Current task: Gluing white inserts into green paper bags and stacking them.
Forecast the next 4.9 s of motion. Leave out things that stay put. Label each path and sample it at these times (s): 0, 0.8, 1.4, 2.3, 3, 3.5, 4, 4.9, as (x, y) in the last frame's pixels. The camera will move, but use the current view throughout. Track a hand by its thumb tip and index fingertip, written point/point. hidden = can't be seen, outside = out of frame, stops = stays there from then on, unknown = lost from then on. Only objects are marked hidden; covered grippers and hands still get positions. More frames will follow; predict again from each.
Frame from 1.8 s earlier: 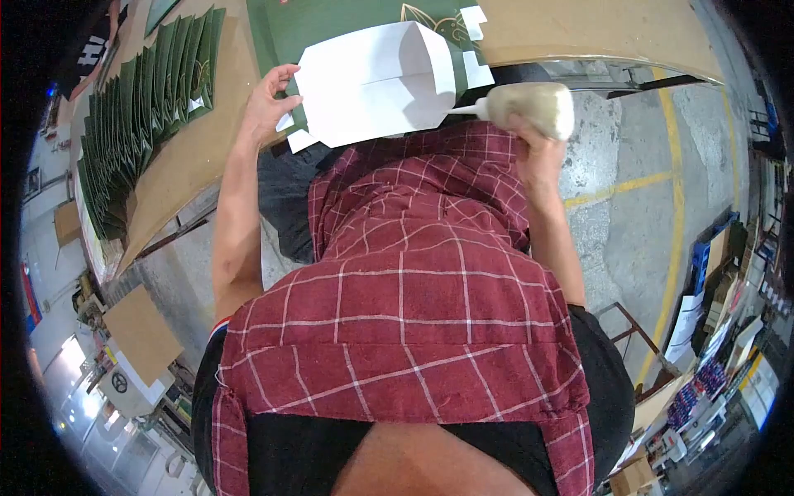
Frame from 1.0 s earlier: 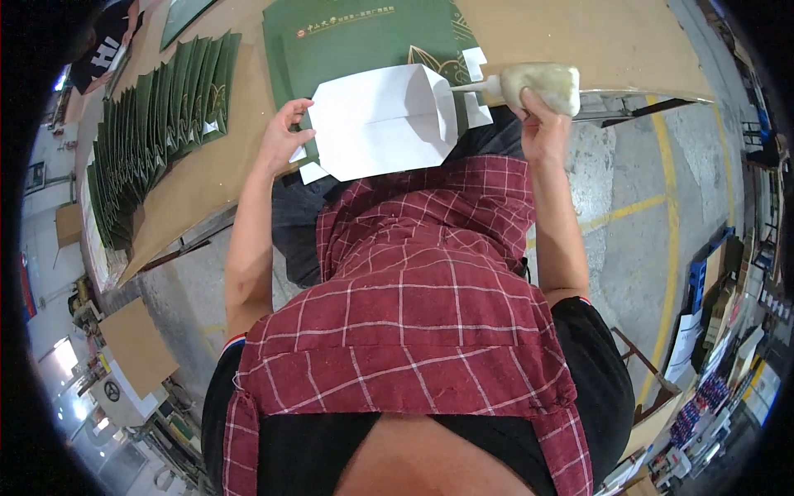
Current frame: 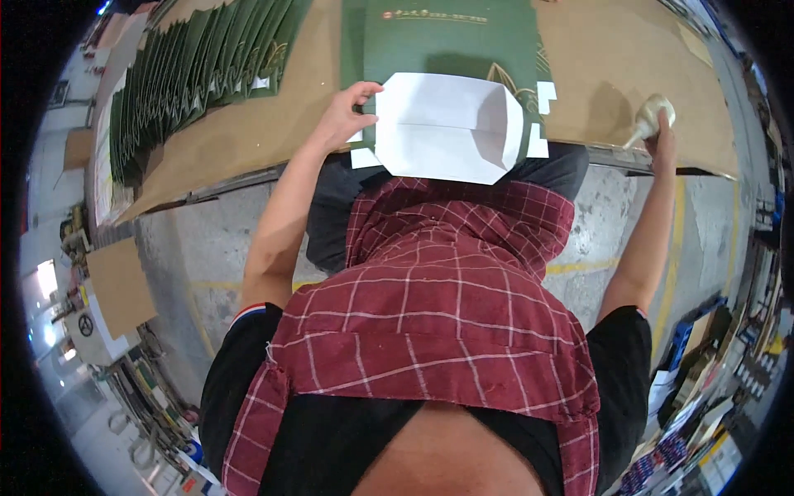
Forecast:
green paper bag with white base: (449, 81) (444, 101) (441, 93) (436, 59) (418, 40) (285, 46) (240, 102) (240, 102)
green paper bag with white base: (354, 56) (354, 56) (354, 56) (354, 56) (354, 56) (354, 56) (381, 25) (413, 28)
left hand: (375, 119)/(381, 92) (374, 154)/(386, 123) (379, 160)/(382, 131) (449, 101)/(445, 67) (317, 36)/(303, 11) (264, 40)/(266, 26) (372, 123)/(360, 77) (405, 149)/(394, 106)
right hand: (662, 109)/(652, 114) (529, 152)/(512, 127) (513, 171)/(506, 142) (501, 114)/(526, 86) (503, 108)/(516, 79) (340, 64)/(353, 45) outside outside

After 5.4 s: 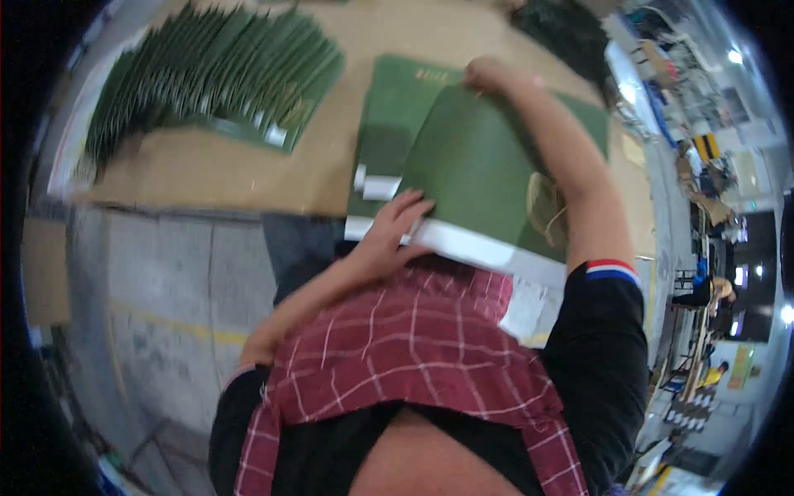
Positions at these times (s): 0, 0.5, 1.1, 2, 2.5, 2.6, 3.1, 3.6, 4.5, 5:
green paper bag with white base: (490, 180) (482, 200) (435, 196) (443, 184) (449, 201) (457, 202) (440, 191) (443, 188) (456, 194) (414, 172)
left hand: (423, 248)/(428, 205) (401, 223)/(419, 198) (363, 222)/(359, 198) (410, 225)/(408, 203) (388, 272)/(399, 242) (377, 264)/(397, 248) (380, 229)/(384, 205) (411, 198)/(395, 184) (447, 221)/(447, 188) (383, 202)/(383, 169)
right hand: (464, 86)/(476, 84) (481, 106)/(486, 97) (386, 166)/(393, 157) (444, 118)/(447, 110) (458, 116)/(466, 118) (454, 111)/(462, 113) (413, 114)/(417, 104) (403, 157)/(413, 153) (401, 117)/(401, 94) (497, 103)/(521, 92)

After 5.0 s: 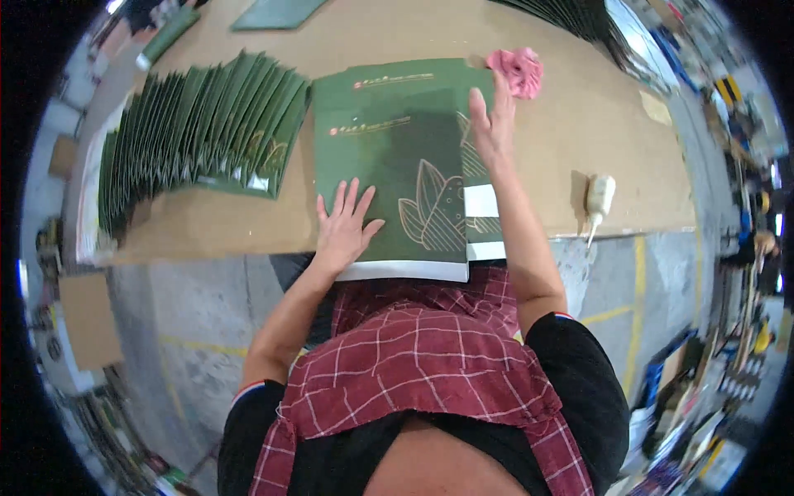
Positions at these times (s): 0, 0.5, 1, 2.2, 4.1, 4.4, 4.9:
green paper bag with white base: (395, 192) (383, 185) (389, 178) (395, 201) (413, 175) (403, 157) (397, 166)
left hand: (378, 224)/(370, 190) (376, 223)/(367, 189) (381, 217)/(366, 187) (333, 283)/(348, 250) (385, 217)/(403, 191) (388, 220)/(405, 191) (394, 217)/(409, 186)
right hand: (469, 94)/(498, 74) (431, 95)/(430, 104) (445, 181)/(448, 160) (476, 250)/(452, 234) (435, 186)/(439, 159) (429, 155)/(438, 126) (368, 135)/(367, 107)

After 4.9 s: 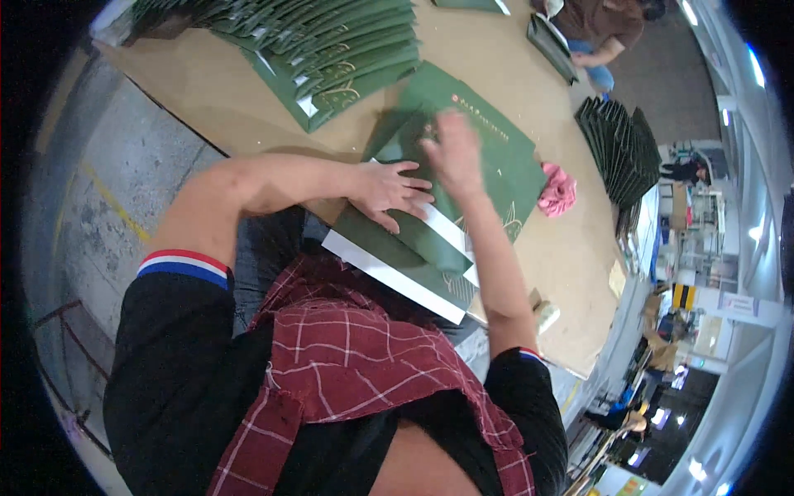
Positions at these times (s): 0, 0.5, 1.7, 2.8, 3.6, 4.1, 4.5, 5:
green paper bag with white base: (428, 192) (452, 184) (478, 203) (475, 210) (406, 209) (416, 209) (421, 219) (410, 214)
left hand: (396, 231)/(427, 217) (366, 199)/(362, 172) (391, 191)/(399, 185) (422, 213)/(430, 185) (401, 259)/(417, 252) (441, 285)/(447, 274) (440, 292)/(448, 283) (414, 290)/(411, 285)
right hand: (424, 148)/(442, 125) (434, 228)/(437, 207) (392, 214)/(398, 214) (393, 240)/(397, 225) (439, 288)/(442, 274) (451, 274)/(458, 265) (482, 275)/(489, 258) (444, 266)/(465, 244)

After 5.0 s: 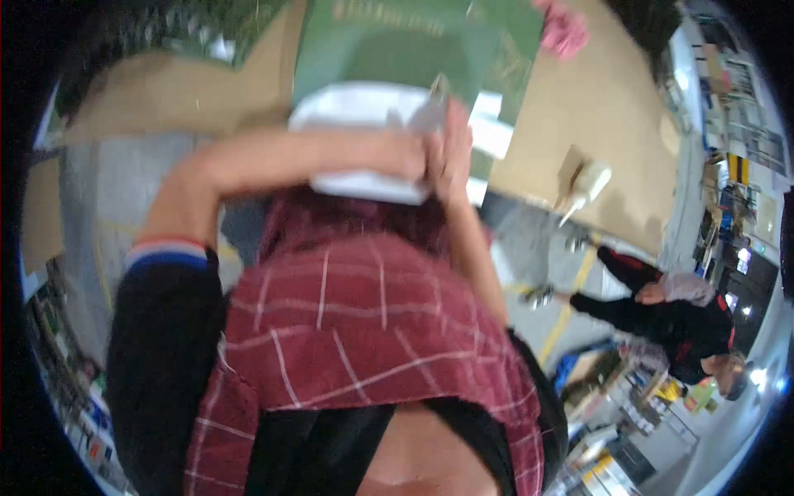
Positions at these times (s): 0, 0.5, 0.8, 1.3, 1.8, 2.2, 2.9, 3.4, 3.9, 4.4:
green paper bag with white base: (378, 93) (389, 79) (387, 80) (400, 99) (397, 90) (400, 85) (398, 104) (393, 100) stops
left hand: (418, 175)/(415, 171) (311, 139)/(310, 91) (346, 128)/(340, 83) (330, 156)/(335, 115) (327, 148)/(329, 123) (340, 121)/(344, 110) (335, 146)/(355, 125) (369, 127)/(383, 99) (442, 137)/(445, 127) (408, 162)/(426, 133)
right hand: (437, 135)/(457, 105) (445, 130)/(462, 105) (408, 136)/(436, 106) (423, 198)/(431, 154) (443, 165)/(449, 156) (437, 147)/(442, 139) (448, 158)/(446, 135) (464, 158)/(470, 140) (458, 147)/(462, 139) (462, 167)/(455, 151)

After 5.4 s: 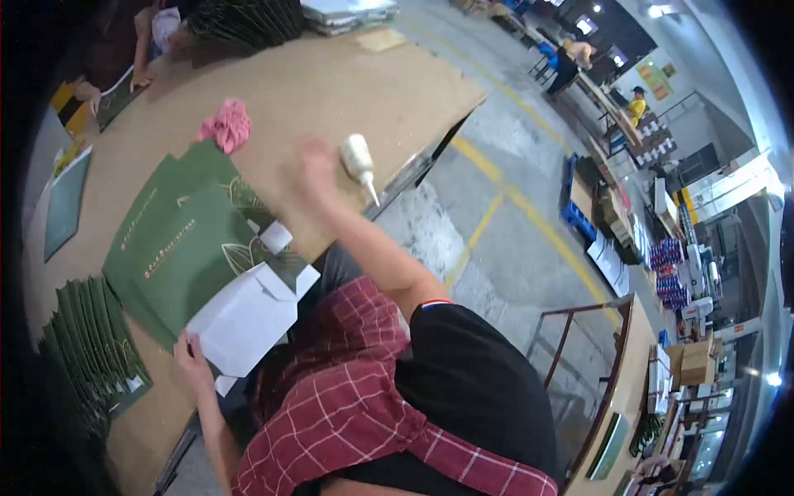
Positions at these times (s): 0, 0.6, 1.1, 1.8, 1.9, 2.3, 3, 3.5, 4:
white glue squeeze bottle: (357, 160) (333, 144) (214, 276) (204, 301) (204, 302) (207, 298) (215, 316) (220, 322) (239, 320)
green paper bag with white base: (213, 283) (218, 277) (205, 277) (196, 283) (196, 283) (196, 280) (210, 273) (209, 278) (217, 277)
left hand: (194, 341)/(186, 332) (208, 355)/(197, 338) (210, 343)/(195, 321) stops
right hand: (282, 180)/(294, 158) (335, 147)/(320, 144) (221, 296)/(209, 258) (208, 317)/(197, 287) (208, 318)/(197, 290) (212, 312)/(197, 288) (220, 327)/(210, 301) (225, 333)/(217, 310) (242, 333)/(235, 308)

